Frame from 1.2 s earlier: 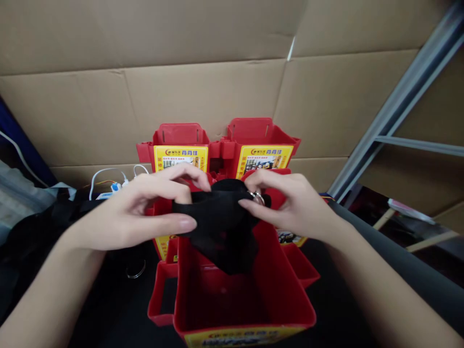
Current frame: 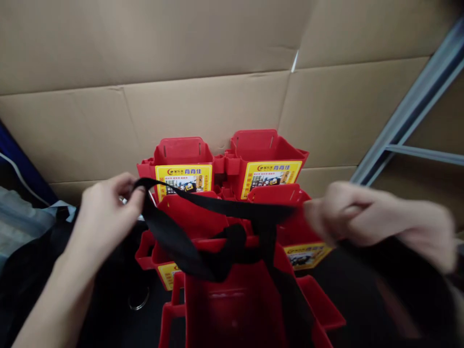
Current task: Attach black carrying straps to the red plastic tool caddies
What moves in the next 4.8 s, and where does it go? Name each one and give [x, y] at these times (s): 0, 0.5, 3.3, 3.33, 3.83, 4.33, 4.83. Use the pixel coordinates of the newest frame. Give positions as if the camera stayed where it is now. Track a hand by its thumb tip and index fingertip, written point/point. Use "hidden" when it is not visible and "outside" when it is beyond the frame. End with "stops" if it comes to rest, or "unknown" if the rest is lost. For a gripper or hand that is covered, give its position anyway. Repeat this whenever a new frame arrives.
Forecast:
red plastic tool caddy: [243, 302] [243, 302] [244, 323] [242, 323] [251, 322] [239, 315] [237, 315]
black strap with metal rings: [228, 237] [180, 271] [293, 312] [292, 319] [269, 292] [340, 258] [315, 306]
right hand: [361, 225]/[359, 249] [280, 248]/[255, 250] unknown

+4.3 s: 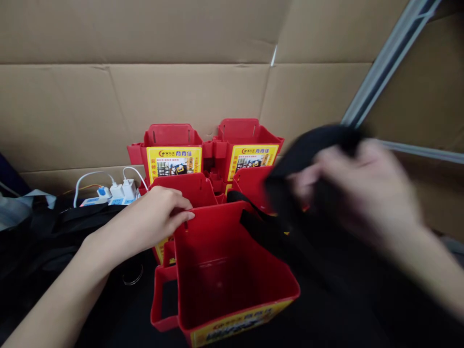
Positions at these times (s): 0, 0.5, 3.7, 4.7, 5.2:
red plastic tool caddy: [228, 273] [226, 272] [328, 152] [289, 165] [289, 165]
black strap with metal rings: [304, 193] [288, 250] [303, 286] [249, 307] [10, 200]
left hand: [193, 212]/[190, 220] [193, 213]/[187, 224] [296, 201]/[268, 197] outside/[248, 236] [35, 210]/[30, 192]
right hand: [255, 188]/[238, 184] [247, 200]/[222, 199] [302, 298]/[268, 271] [238, 299]/[202, 289] [216, 244]/[195, 231]

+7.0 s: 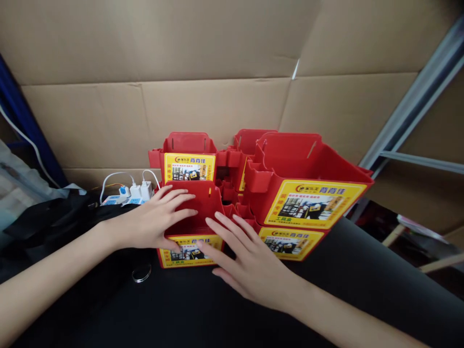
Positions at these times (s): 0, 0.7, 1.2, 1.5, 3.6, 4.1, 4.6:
red plastic tool caddy: [308, 184] [308, 184] [308, 184] [308, 184] hidden hidden [227, 282]
black strap with metal rings: hidden hidden hidden hidden hidden [100, 226] [107, 189]
left hand: [182, 245]/[197, 211] [204, 308]/[228, 286] [202, 325]/[223, 287] [203, 322]/[223, 295] [125, 249]/[136, 251] [129, 205]/[129, 203] [116, 149]/[118, 157]
right hand: [221, 259]/[201, 238] [234, 291]/[217, 255] [237, 300]/[219, 267] [275, 255]/[258, 246] unknown

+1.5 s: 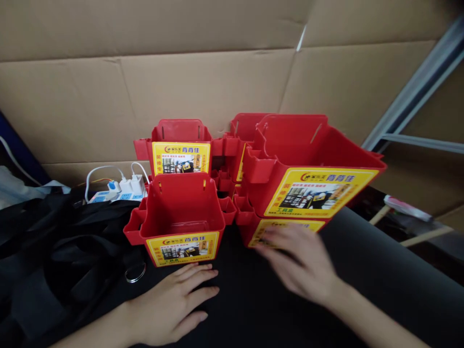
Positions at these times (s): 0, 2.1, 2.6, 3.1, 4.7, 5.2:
red plastic tool caddy: [312, 169] hidden hidden [226, 280] stops
black strap with metal rings: hidden hidden [83, 227] [84, 186] [288, 170] [264, 114]
left hand: [201, 318]/[222, 289] [109, 253]/[123, 253] [115, 202]/[116, 199] [89, 138]/[96, 148] [288, 80]/[274, 107] [201, 123]/[187, 137]

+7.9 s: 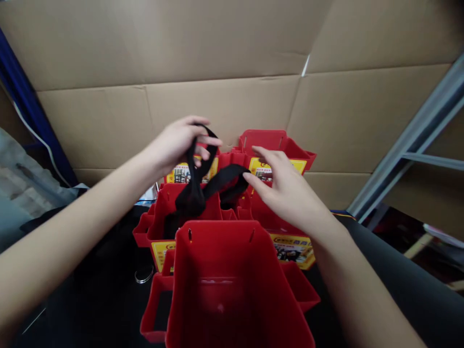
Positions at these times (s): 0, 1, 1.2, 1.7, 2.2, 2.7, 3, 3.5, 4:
red plastic tool caddy: [228, 290] [228, 290] [228, 290] [228, 290] [216, 281] [217, 283] stops
black strap with metal rings: [207, 184] [234, 182] [236, 184] [258, 200] [255, 211] [257, 212] stops
left hand: [203, 130]/[209, 120] [224, 182]/[218, 195] [218, 186]/[210, 199] [229, 216]/[222, 212] [212, 232]/[202, 239] [212, 233]/[208, 234] stops
right hand: [243, 177]/[247, 146] [245, 184]/[237, 182] unknown

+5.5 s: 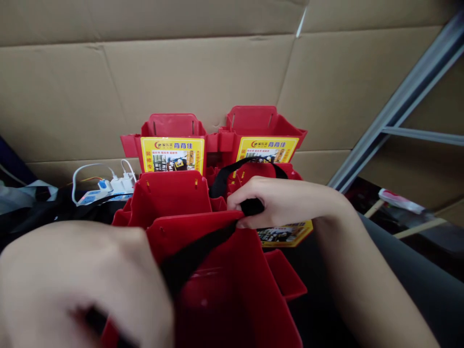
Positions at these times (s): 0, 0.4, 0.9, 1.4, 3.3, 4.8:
red plastic tool caddy: [214, 282] [214, 284] [215, 283] [215, 283] hidden [222, 297]
black strap with metal rings: [214, 240] [235, 219] [237, 220] [229, 247] [254, 264] [188, 259]

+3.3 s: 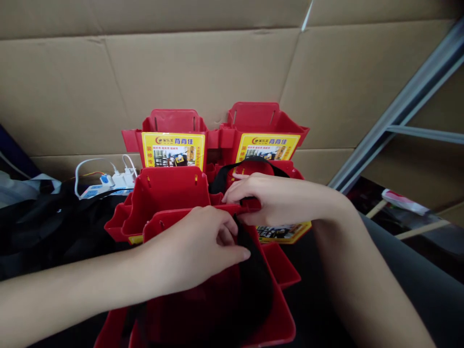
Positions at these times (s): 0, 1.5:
black strap with metal rings: [250, 256] [185, 249]
left hand: [251, 251]/[239, 254] [100, 258]/[68, 270]

